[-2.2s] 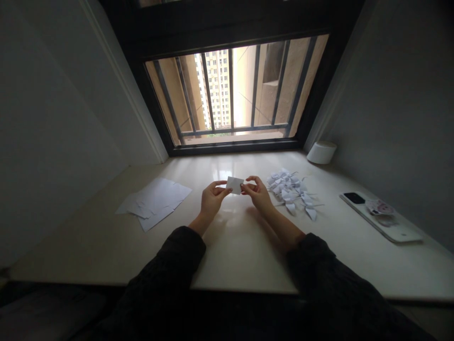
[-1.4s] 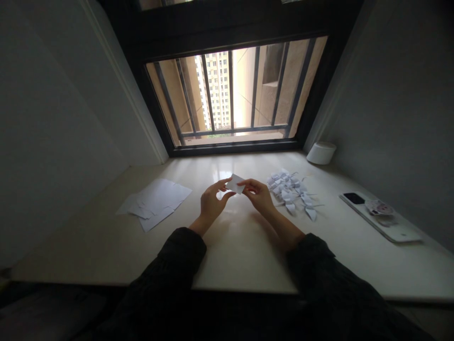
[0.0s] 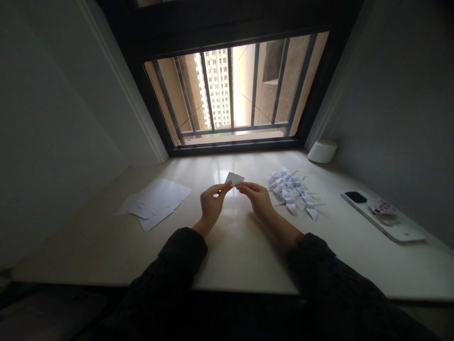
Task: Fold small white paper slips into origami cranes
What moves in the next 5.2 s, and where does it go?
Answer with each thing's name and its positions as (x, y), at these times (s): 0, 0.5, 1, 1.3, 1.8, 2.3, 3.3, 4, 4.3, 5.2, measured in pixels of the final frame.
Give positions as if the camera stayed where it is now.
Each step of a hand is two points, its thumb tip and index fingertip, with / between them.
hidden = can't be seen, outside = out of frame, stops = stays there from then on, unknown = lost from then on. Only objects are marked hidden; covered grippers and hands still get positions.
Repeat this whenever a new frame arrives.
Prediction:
small folded white paper slip: (234, 180) (234, 180) (234, 180) (234, 181) (234, 181) (236, 182) (233, 181) (236, 190) (233, 191) (229, 184)
left hand: (230, 188)/(231, 183) (232, 188)/(229, 182) (230, 187)/(228, 181) (233, 191)/(229, 183) (233, 190)/(229, 182) (234, 189)/(230, 185) (231, 187)/(227, 186) (238, 193)/(232, 183) (233, 189)/(229, 183) (233, 191)/(231, 182)
right hand: (238, 187)/(238, 184) (238, 187)/(238, 184) (238, 187)/(238, 184) (239, 188)/(239, 185) (239, 187)/(240, 184) (241, 186)/(253, 190) (239, 188)/(245, 187) (243, 189)/(235, 181) (237, 190)/(237, 178) (239, 188)/(237, 182)

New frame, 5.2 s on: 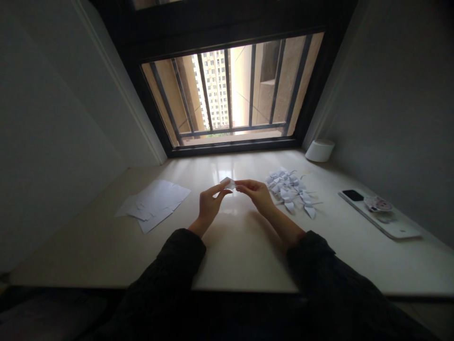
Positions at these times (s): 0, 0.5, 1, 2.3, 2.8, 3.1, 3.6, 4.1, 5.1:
left hand: (231, 191)/(230, 182) (230, 188)/(229, 185) (227, 188)/(227, 185) (230, 189)/(227, 186) (230, 189)/(219, 183) (229, 187)/(224, 182) (231, 189)/(231, 188) stops
right hand: (237, 188)/(236, 183) (236, 189)/(236, 185) (236, 189)/(236, 184) (237, 188)/(240, 186) (236, 188)/(242, 189) (237, 187)/(243, 188) (235, 189)/(234, 185) (233, 193)/(233, 188) (238, 188)/(236, 178)

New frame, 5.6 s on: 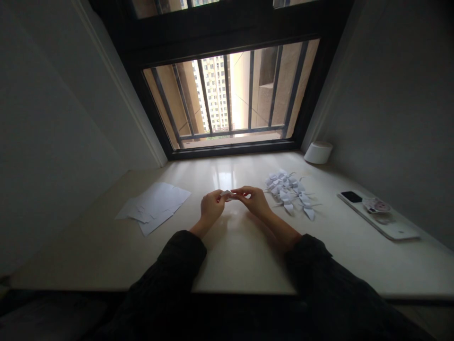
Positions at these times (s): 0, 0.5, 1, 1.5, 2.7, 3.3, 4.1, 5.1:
small folded white paper slip: (227, 195) (233, 187) (231, 187) (232, 188) (228, 188) (228, 186) (228, 188) (232, 197)
left hand: (228, 195)/(228, 199) (231, 193)/(231, 192) (228, 190)/(228, 193) (229, 190)/(229, 195) (221, 186)/(224, 186) (221, 184)/(224, 181) (232, 195)/(230, 184) (235, 200)/(236, 192)

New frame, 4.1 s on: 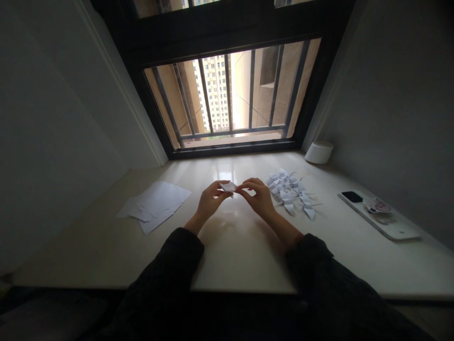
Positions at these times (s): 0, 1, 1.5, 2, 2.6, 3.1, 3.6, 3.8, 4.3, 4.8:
left hand: (232, 194)/(229, 183) (235, 199)/(236, 192) (233, 200)/(234, 190) (229, 197)/(232, 188) (230, 197)/(233, 191) (229, 194)/(230, 187) (230, 195)/(228, 185) stops

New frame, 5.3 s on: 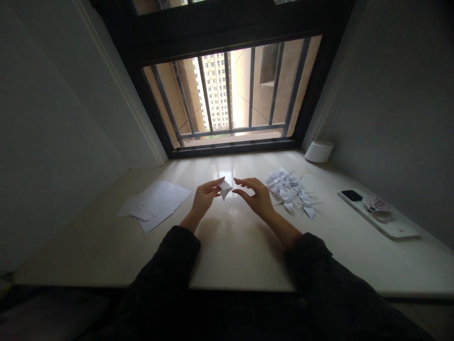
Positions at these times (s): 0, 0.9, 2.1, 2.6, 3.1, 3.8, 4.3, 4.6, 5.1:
small folded white paper slip: (225, 189) (230, 192) (232, 193) (235, 192) (235, 189) (231, 191) stops
left hand: (223, 187)/(224, 178) (229, 190)/(231, 181) (229, 193)/(230, 189) (234, 199)/(234, 195) (235, 196)/(237, 194) (231, 190)/(234, 187) (232, 192)/(234, 188) (231, 190)/(233, 187) (230, 192)/(228, 184)
right hand: (235, 191)/(234, 180) (235, 191)/(233, 184) (233, 193)/(230, 186) (234, 192)/(231, 186) (236, 188)/(232, 181) (235, 192)/(231, 184) (234, 193)/(226, 186) (235, 191)/(233, 187) (235, 192)/(235, 187)

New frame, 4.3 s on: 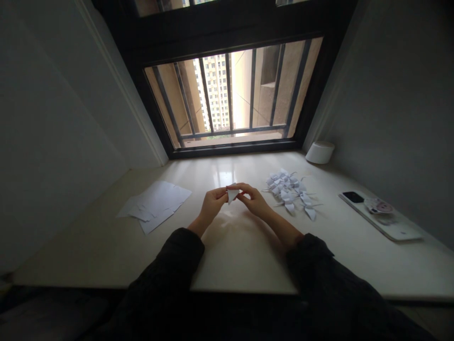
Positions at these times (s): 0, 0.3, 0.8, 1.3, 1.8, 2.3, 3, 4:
left hand: (233, 193)/(236, 189) (232, 191)/(234, 189) (231, 193)/(230, 185) (230, 191)/(229, 190) (234, 193)/(232, 188) (232, 191)/(232, 193) (229, 190)/(230, 190) (225, 187)/(227, 185)
right hand: (235, 195)/(228, 187) (236, 192)/(234, 188) (237, 193)/(236, 188) (236, 194)/(234, 190) (236, 190)/(237, 187) (235, 191)/(234, 188) (232, 194)/(232, 196) (230, 198)/(233, 204)

